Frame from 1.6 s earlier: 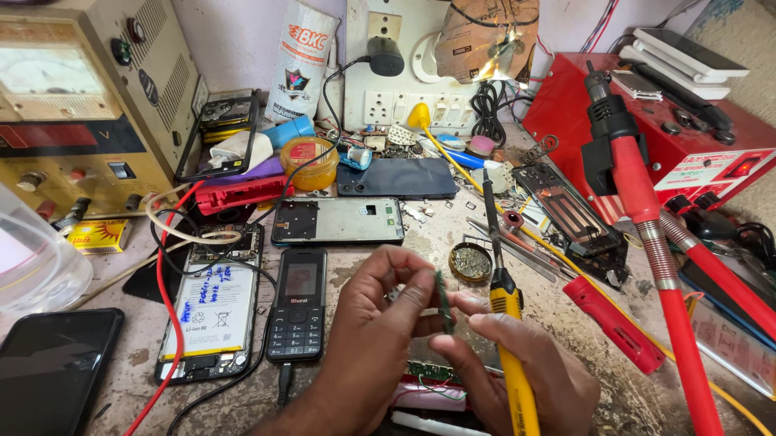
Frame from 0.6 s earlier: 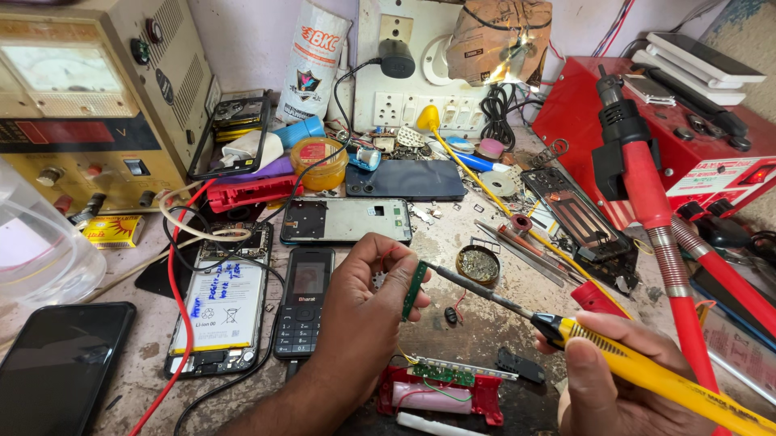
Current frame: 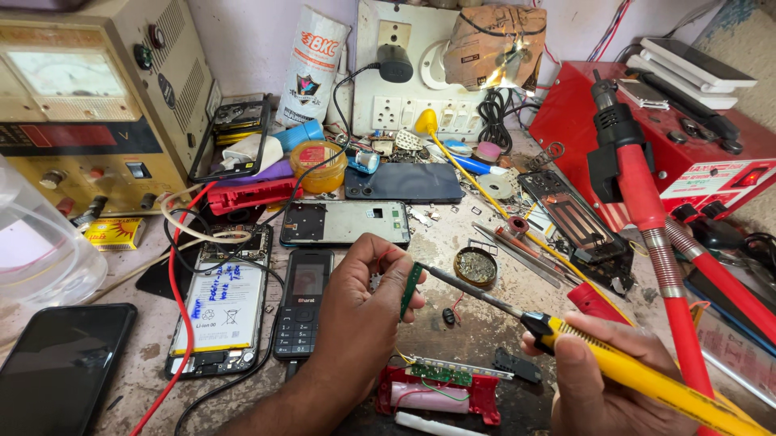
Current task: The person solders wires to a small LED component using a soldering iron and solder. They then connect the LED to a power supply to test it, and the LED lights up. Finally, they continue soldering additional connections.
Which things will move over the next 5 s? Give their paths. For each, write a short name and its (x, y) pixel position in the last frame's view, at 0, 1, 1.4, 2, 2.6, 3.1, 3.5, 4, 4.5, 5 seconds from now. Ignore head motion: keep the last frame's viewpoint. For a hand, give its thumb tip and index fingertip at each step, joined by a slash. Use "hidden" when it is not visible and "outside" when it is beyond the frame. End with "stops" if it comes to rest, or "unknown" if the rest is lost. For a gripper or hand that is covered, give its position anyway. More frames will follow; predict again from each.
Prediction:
yellow soldering iron: (584, 343) (490, 280) (456, 168) (529, 273) (631, 284) (601, 281) (520, 284) (509, 297) (605, 290) (576, 338)
narrow green circuit board strip: (410, 289) (419, 235) (405, 213) (387, 183) stops
small white notched LED plate: (376, 282) (355, 269) (368, 265) hidden hidden hidden (448, 313) (451, 321) (430, 320) (422, 320)
short thin red wire: (457, 306) (457, 306) (457, 306) (449, 278) (458, 306) stops
left hand: (409, 258)/(409, 265) (391, 244)/(394, 248) (402, 257)/(405, 234) (438, 291)/(434, 282) (411, 289)/(406, 277) (431, 305)/(433, 254) (446, 332)/(449, 291) (424, 330)/(424, 327) (406, 331)/(404, 334) (406, 327)/(396, 337)
right hand: (570, 338)/(579, 332) (425, 264)/(453, 224) (429, 167)/(431, 140) (472, 284)/(500, 252) (619, 272)/(616, 269) (583, 279)/(588, 255) (470, 310)/(502, 271) (479, 322)/(496, 276) (576, 284)/(575, 268) (562, 340)/(570, 319)

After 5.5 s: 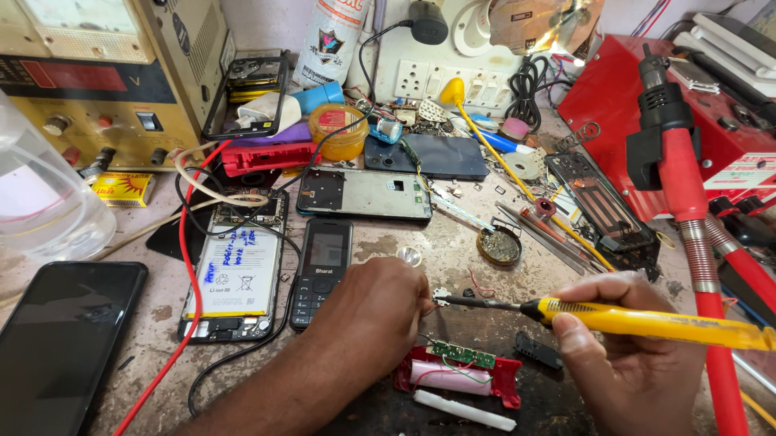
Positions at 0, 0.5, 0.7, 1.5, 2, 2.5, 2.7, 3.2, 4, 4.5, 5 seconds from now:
yellow soldering iron: (588, 315) (571, 311) (573, 300) (571, 305) (564, 269) (565, 269) (563, 262) (561, 261) (561, 269) (598, 292) (618, 292)
small white notched LED plate: (441, 297) (438, 296) (438, 298) (437, 299) (435, 298) (439, 298) (438, 298) (439, 298) (443, 300) (431, 298) (424, 293)
left hand: (409, 308)/(421, 315) (425, 309)/(412, 312) (424, 311)/(413, 315) (426, 314)/(413, 314) (420, 317)/(412, 315) (419, 316)/(415, 315) (425, 319)/(418, 319) (417, 304)/(410, 316) (410, 310)/(410, 307) (422, 304)/(407, 291) (410, 294)/(414, 278)
right hand: (563, 323)/(571, 300) (537, 321)/(542, 302) (544, 309)/(548, 293) (542, 316)/(546, 298) (533, 280)/(532, 268) (536, 284)/(533, 268) (531, 273)/(528, 261) (532, 268)/(538, 265) (530, 275)/(530, 266) (572, 286)/(564, 277) (594, 285)/(590, 269)

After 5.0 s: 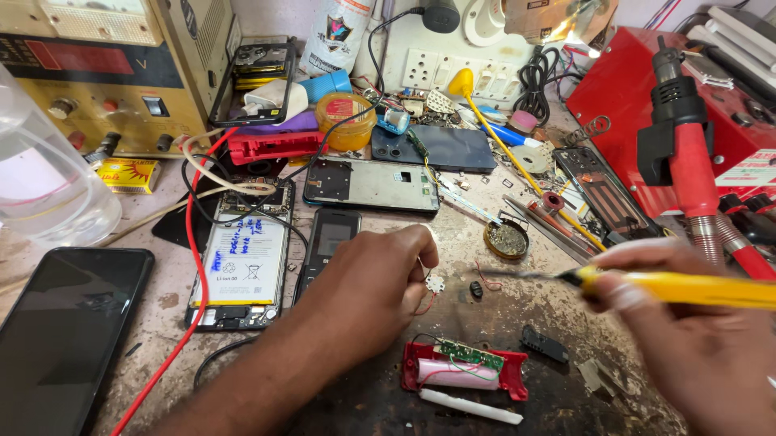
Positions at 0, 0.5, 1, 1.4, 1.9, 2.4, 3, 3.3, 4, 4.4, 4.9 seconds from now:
yellow soldering iron: (630, 285) (636, 250) (635, 254) (598, 295) (589, 293) (590, 292) (579, 280) (567, 258) (663, 242) (560, 237) (491, 205)
small white notched LED plate: (434, 282) (438, 286) (436, 283) (439, 284) (441, 285) (441, 284) (440, 282) (441, 282) (466, 234) stops
left hand: (420, 284)/(424, 267) (411, 294)/(428, 286) (429, 317)/(406, 314) (426, 301)/(411, 302) (424, 300)/(406, 306) (427, 299)/(405, 301) (424, 296)/(405, 298) (408, 298)/(407, 299) (449, 263)/(442, 264) (441, 246)/(440, 248) (364, 158)/(370, 156)
right hand: (607, 277)/(602, 261) (602, 244)/(604, 233) (602, 244)/(602, 233) (575, 293)/(570, 278) (563, 291)/(561, 277) (564, 293)/(560, 279) (551, 290)/(548, 270) (536, 267)/(535, 253) (645, 237)/(633, 214) (496, 245)/(521, 225) (448, 237)/(469, 194)

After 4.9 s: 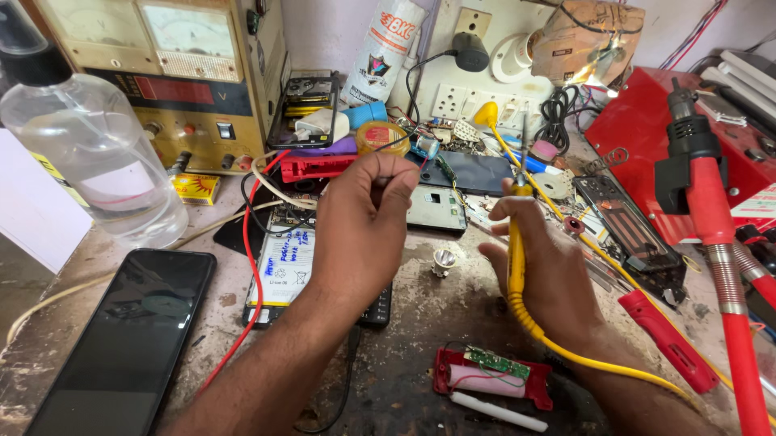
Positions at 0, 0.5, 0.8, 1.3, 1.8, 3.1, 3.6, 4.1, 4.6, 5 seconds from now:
yellow soldering iron: (518, 224) (579, 272) (621, 296) (583, 280) (613, 290) (605, 314) (600, 318) (580, 296) (631, 297) (625, 303)
LED with silver reflector cup: (444, 262) (529, 301) (522, 309) (528, 311) (519, 308) (518, 309) (516, 310) (514, 310) (538, 298) (538, 302)
left hand: (406, 179)/(410, 178) (459, 228)/(465, 227) (550, 432)/(566, 435) (519, 314)/(531, 311) (522, 289)/(531, 289) (503, 292)/(506, 282) (507, 318)/(511, 312) (494, 265)/(493, 261) (500, 272)/(505, 262) (483, 281)/(506, 264)
right hand: (476, 252)/(497, 213) (524, 316)/(541, 258) (556, 336)/(588, 289) (526, 320)/(555, 267) (544, 314)/(587, 282) (541, 313)/(577, 303) (544, 321)/(577, 312) (520, 324)/(558, 287) (556, 316)/(611, 283) (553, 323)/(609, 293)

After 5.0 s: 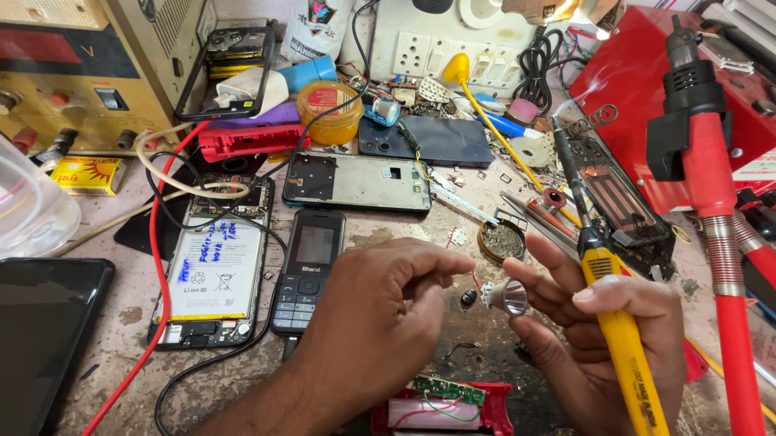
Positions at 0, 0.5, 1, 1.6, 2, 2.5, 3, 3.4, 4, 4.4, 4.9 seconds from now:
yellow soldering iron: (610, 303) (600, 304) (608, 295) (653, 264) (654, 284) (590, 307) (585, 314) (592, 319) (590, 323) (588, 326) (577, 347)
LED with silver reflector cup: (508, 297) (494, 307) (486, 300) (423, 285) (422, 289) (425, 288) stops
left hand: (437, 283)/(466, 260) (491, 320)/(493, 293) (493, 332)/(483, 299) (439, 300)/(413, 279) (421, 282)/(411, 275) (420, 278)/(406, 284) (422, 280)/(402, 286) (426, 282)/(404, 287) stops
right hand: (524, 325)/(592, 292) (520, 327)/(582, 293) (540, 306)/(601, 265) (628, 250)/(632, 243) (633, 273)/(632, 257) (571, 301)/(569, 287) (562, 307)/(564, 291) (571, 314)/(575, 298) (565, 317)/(569, 301) (557, 320)/(561, 305) (544, 333)/(552, 317)

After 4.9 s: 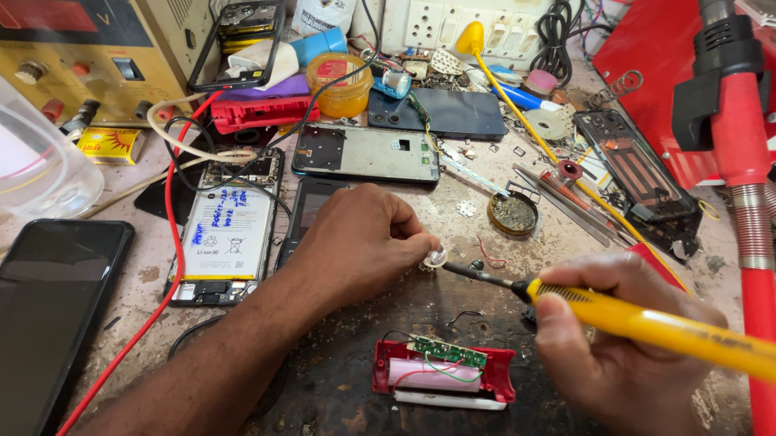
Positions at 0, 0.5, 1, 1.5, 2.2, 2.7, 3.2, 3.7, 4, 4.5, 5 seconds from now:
yellow soldering iron: (584, 306) (588, 335) (577, 332) (578, 337) (662, 272) (631, 257) (621, 304) (604, 297) (602, 297) (601, 302) (609, 284)
right hand: (550, 293)/(560, 277) (551, 317)/(570, 295) (542, 321)/(560, 297) (543, 321)/(560, 300) (635, 263)/(649, 251) (599, 243)/(610, 227) (607, 283)/(611, 278) (587, 282)/(592, 273) (584, 282)/(588, 277) (581, 288)/(587, 284) (590, 272)/(585, 267)

